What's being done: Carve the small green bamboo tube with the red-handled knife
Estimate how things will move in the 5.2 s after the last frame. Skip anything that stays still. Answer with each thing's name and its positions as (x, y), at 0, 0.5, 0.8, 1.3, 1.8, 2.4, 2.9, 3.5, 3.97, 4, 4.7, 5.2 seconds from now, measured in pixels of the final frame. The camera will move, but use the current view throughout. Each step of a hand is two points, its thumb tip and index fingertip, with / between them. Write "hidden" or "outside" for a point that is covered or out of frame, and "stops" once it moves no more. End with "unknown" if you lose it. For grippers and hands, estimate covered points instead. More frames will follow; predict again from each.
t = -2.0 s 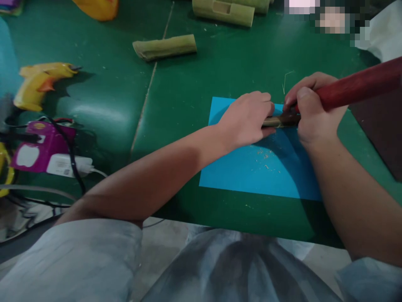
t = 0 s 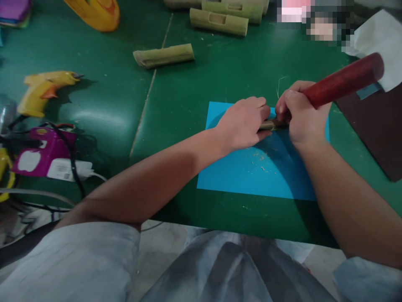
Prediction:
red-handled carving knife: (327, 91) (324, 89) (322, 90) (315, 89) (317, 92) (325, 89) (319, 88) (314, 79) (334, 81) (332, 81) (320, 79) (325, 82)
right hand: (272, 83)/(283, 110) (272, 85)/(283, 111) (267, 89)/(282, 110) (263, 91)/(278, 109) (267, 92)/(283, 111) (280, 94)/(286, 108) (276, 94)/(281, 106) (273, 94)/(279, 104) (284, 77)/(293, 102) (284, 75)/(292, 103) (275, 94)/(283, 107) (280, 94)/(285, 105)

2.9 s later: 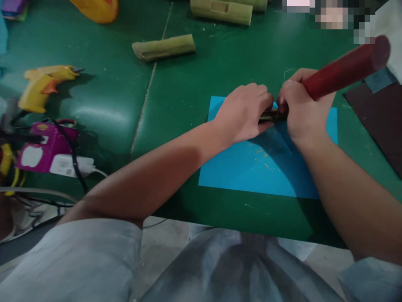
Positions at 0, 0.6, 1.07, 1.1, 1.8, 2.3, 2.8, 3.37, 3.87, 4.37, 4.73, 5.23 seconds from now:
red-handled carving knife: (329, 80) (323, 71) (346, 71) (344, 71) (331, 69) (336, 72) (330, 72) (337, 73) (337, 72) (330, 70) (334, 70) (322, 78)
left hand: (267, 123)/(265, 112) (267, 126)/(265, 118) (267, 123)/(264, 118) (267, 124)/(264, 119) (270, 124)/(264, 119) (268, 123)/(263, 121) (269, 124)/(263, 119) (269, 124)/(264, 119) (269, 124)/(265, 120) (270, 124)/(263, 121) (268, 124)/(264, 121) (272, 121)/(266, 125)
right hand: (281, 87)/(287, 100) (278, 88)/(285, 98) (291, 68)/(300, 95) (291, 66)/(299, 96) (280, 88)/(289, 101) (286, 87)/(292, 99) (278, 92)/(289, 102) (289, 87)/(290, 98) (285, 86)/(292, 97) (278, 85)/(291, 102) (287, 87)/(291, 98) (267, 89)/(285, 102)

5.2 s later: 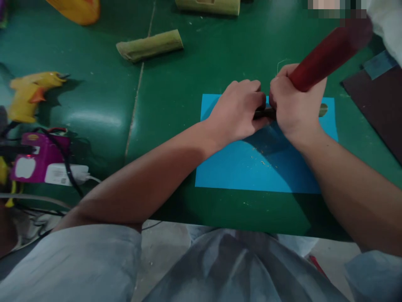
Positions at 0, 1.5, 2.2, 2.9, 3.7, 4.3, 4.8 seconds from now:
red-handled carving knife: (316, 67) (334, 68) (336, 65) (329, 63) (323, 63) (319, 65) (284, 98)
small thin green bamboo tube: (269, 113) (273, 117) (274, 115) (273, 115) (269, 116) (268, 115) (320, 111)
left hand: (267, 116)/(262, 121) (263, 122)/(259, 113) (263, 122)/(260, 112) (264, 122)/(260, 113) (260, 122)/(258, 113) (262, 123)/(259, 117) (263, 119)/(260, 115)
right hand: (260, 83)/(279, 96) (283, 82)/(288, 99) (282, 81)/(287, 97) (272, 71)/(284, 95) (265, 62)/(282, 95) (262, 78)/(281, 99) (242, 95)/(266, 109)

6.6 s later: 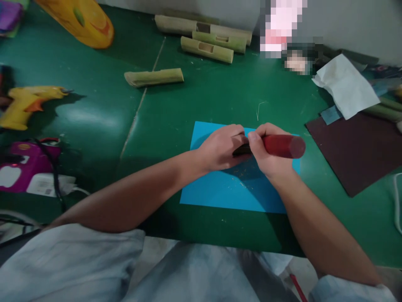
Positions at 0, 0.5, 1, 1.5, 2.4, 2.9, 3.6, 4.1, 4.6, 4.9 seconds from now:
red-handled carving knife: (274, 144) (294, 141) (316, 125) (299, 150) (297, 149) (298, 145) (300, 145) (296, 144) (293, 129) (295, 124)
small thin green bamboo tube: (244, 149) (249, 149) (260, 152) (257, 151) (256, 151) (256, 152) (254, 150) (254, 151) (256, 149) (257, 149)
right hand: (241, 129)/(253, 146) (256, 122)/(262, 144) (285, 116)/(273, 131) (262, 157)/(269, 146) (262, 154)/(267, 144) (266, 150)/(269, 140) (264, 139)/(268, 141) (261, 136)/(265, 140) (247, 126)/(262, 137) (251, 122)/(260, 135)

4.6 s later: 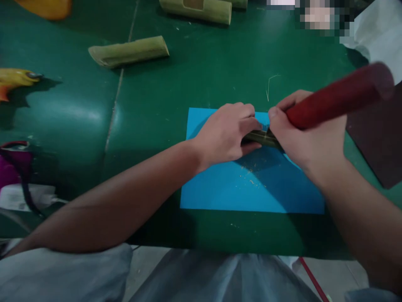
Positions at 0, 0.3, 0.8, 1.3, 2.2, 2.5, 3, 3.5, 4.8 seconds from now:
red-handled carving knife: (323, 106) (326, 99) (318, 116) (336, 119) (236, 120) (226, 129) (217, 132) (214, 134) (230, 139)
small thin green bamboo tube: (265, 138) (266, 138) (267, 136) (270, 138) (267, 142) (259, 149) (255, 151) (254, 151) (259, 153)
left hand: (257, 142)/(256, 133) (258, 142)/(256, 134) (259, 144)/(254, 133) (261, 144)/(257, 130) (277, 125)/(269, 105) (264, 123)/(264, 120) (253, 132)/(247, 143) (252, 133)/(243, 143) (259, 134)/(246, 144)
right hand: (256, 108)/(276, 121) (259, 103)/(273, 119) (261, 104)/(273, 128) (292, 93)/(286, 120) (277, 147)/(274, 141) (265, 154)/(264, 149) (259, 156)/(259, 155) (259, 155)/(258, 154) (258, 152)/(258, 155)

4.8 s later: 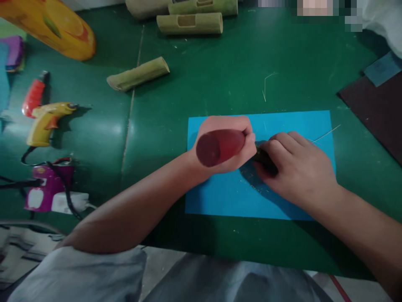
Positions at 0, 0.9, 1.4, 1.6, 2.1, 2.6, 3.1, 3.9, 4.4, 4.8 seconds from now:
red-handled carving knife: (226, 145) (207, 125) (217, 130) (225, 147) (218, 145) (204, 133) (209, 134) (206, 135) (207, 136) (190, 128)
small thin green bamboo tube: (261, 156) (253, 154) (255, 155) (259, 159) (257, 157) (251, 155) (252, 155) stops
left hand: (255, 138)/(243, 149) (247, 131)/(235, 146) (255, 129)/(237, 146) (252, 136)/(243, 152) (252, 138)/(240, 152) (246, 130)/(237, 146) (248, 136)/(234, 148) (249, 135)/(234, 149) (249, 132)/(235, 148) (250, 127)/(231, 147)

